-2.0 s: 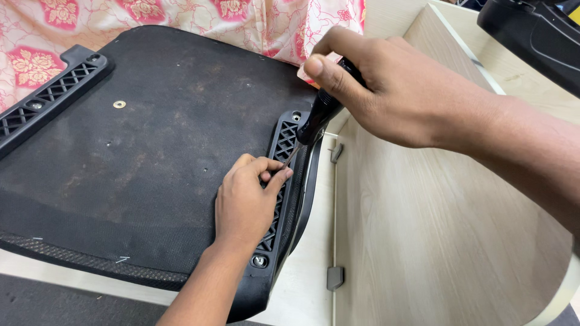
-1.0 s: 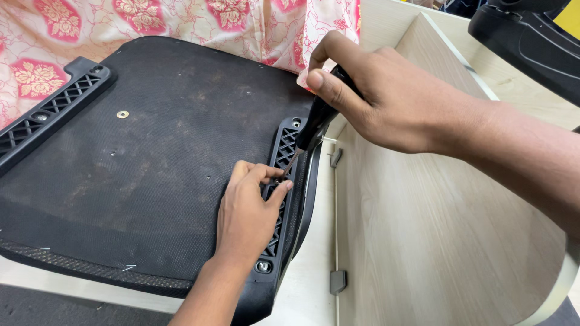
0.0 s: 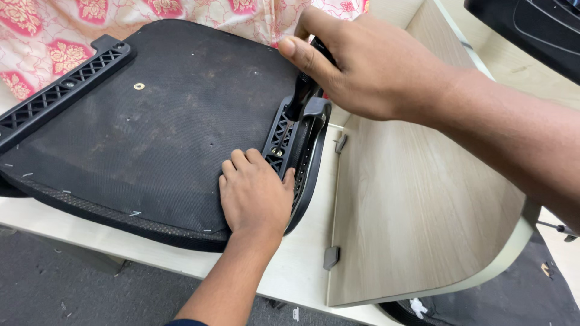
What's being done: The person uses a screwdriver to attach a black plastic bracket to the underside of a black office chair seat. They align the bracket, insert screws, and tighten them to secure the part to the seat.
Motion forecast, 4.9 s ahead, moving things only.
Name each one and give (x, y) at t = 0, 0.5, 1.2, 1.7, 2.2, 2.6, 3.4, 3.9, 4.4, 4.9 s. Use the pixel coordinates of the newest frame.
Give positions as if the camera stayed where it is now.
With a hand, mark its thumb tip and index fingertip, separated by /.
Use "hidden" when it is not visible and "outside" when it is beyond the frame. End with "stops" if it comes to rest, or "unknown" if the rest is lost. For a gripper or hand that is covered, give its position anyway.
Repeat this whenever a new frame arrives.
black-handled screwdriver: (303, 92) (311, 101) (304, 93) (308, 92) (313, 90) (312, 88) (309, 96) (315, 98) (309, 92) (301, 81)
left hand: (291, 172)/(253, 166) (297, 174)/(250, 167) (282, 153)/(280, 139) (282, 153)/(276, 151) (282, 152)/(274, 148) (282, 152)/(275, 148) (282, 153)/(276, 146) (282, 153)/(276, 144) (283, 155)/(275, 147) (282, 153)/(273, 148)
right hand: (294, 53)/(303, 47) (303, 58)/(315, 61) (299, 57)/(302, 47) (312, 49)/(321, 58) (314, 44)/(322, 54) (312, 50)/(318, 58) (318, 61)/(318, 57) (317, 57)/(323, 63) (309, 53)/(311, 44) (305, 48)/(301, 33)

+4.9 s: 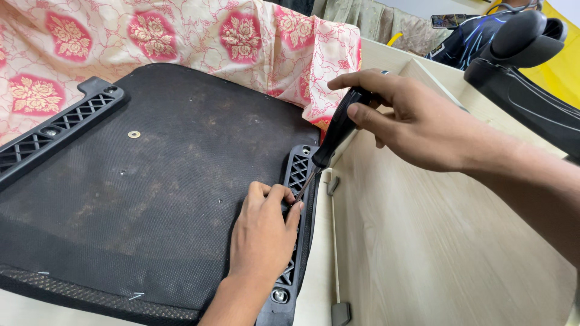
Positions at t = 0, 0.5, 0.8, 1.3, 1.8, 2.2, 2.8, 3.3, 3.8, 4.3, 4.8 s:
black-handled screwdriver: (333, 138) (328, 141) (333, 139) (337, 137) (344, 142) (340, 147) (339, 145) (340, 143) (345, 145) stops
right hand: (345, 108)/(333, 90) (341, 107)/(330, 90) (346, 98)/(350, 102) (349, 100)/(347, 93) (353, 100)/(355, 103) (351, 105)/(358, 113) (348, 97)/(348, 110) (352, 93)/(349, 107) (357, 98)/(361, 117) (356, 102)/(355, 117) (355, 100)/(352, 109)

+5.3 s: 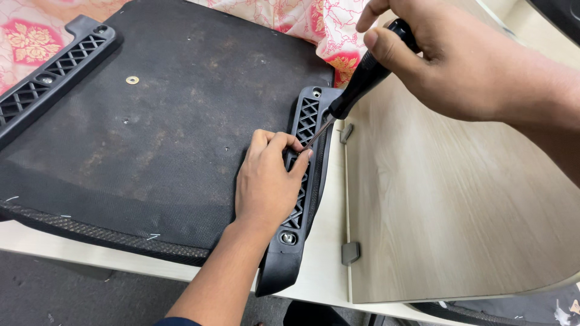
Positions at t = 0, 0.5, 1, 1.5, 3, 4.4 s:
right hand: (369, 34)/(370, 34) (365, 22)/(366, 31) (368, 28)/(378, 48) (368, 33)/(373, 46) (362, 43)/(366, 41) (370, 36)/(387, 55)

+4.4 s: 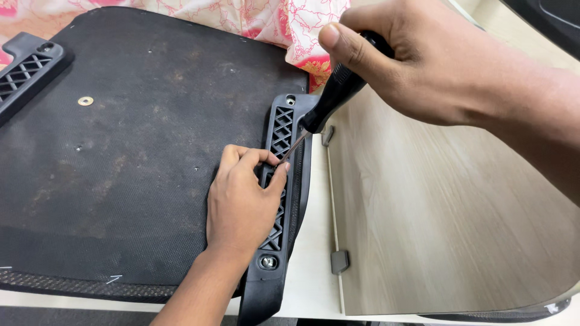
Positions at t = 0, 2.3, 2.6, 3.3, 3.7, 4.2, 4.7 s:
black-handled screwdriver: (330, 101) hidden (339, 111) (353, 110) (352, 110) (334, 116) (315, 120)
left hand: (284, 168)/(273, 166) (302, 170)/(283, 168) (303, 171)/(286, 170) (300, 173)/(284, 169) (299, 174)/(284, 170) (295, 175)/(287, 164) (291, 176)/(282, 167)

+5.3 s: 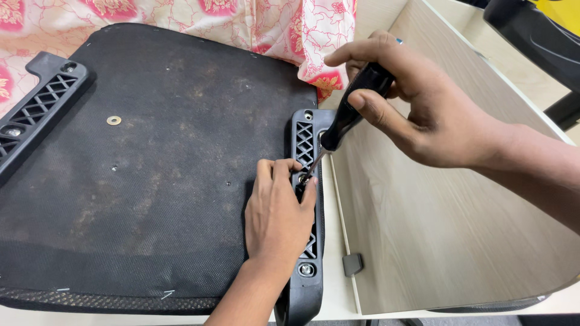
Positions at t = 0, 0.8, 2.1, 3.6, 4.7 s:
black-handled screwdriver: (343, 120) (348, 120) (368, 114) stops
left hand: (312, 182)/(295, 168) (331, 200)/(287, 156) (296, 186)/(303, 183) (293, 185)/(295, 176) (280, 182)/(284, 168)
right hand: (354, 102)/(338, 70) (362, 94)/(352, 64) (383, 68)/(391, 72) (374, 79)/(388, 83) (374, 74)/(388, 83)

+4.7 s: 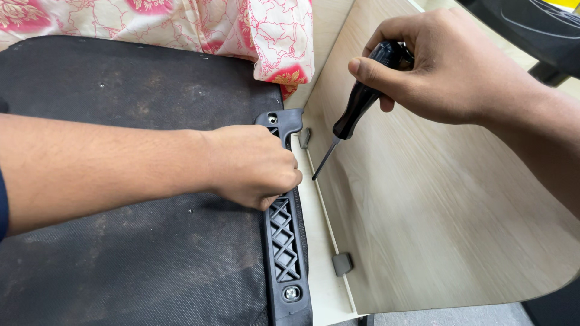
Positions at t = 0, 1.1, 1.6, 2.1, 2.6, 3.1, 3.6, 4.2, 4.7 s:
left hand: (265, 197)/(267, 180) (285, 184)/(287, 180) (273, 194)/(282, 186) (274, 193)/(274, 184) (273, 189)/(277, 185) (269, 185)/(263, 176) (274, 190)/(273, 181) (272, 192)/(283, 183) (272, 188)/(278, 182)
right hand: (357, 67)/(372, 74) (356, 66)/(377, 77) (354, 63)/(379, 77) (354, 67)/(374, 76) (353, 67)/(376, 75) (350, 66)/(378, 82) (350, 66)/(378, 80) (353, 52)/(370, 61) (353, 61)/(375, 73)

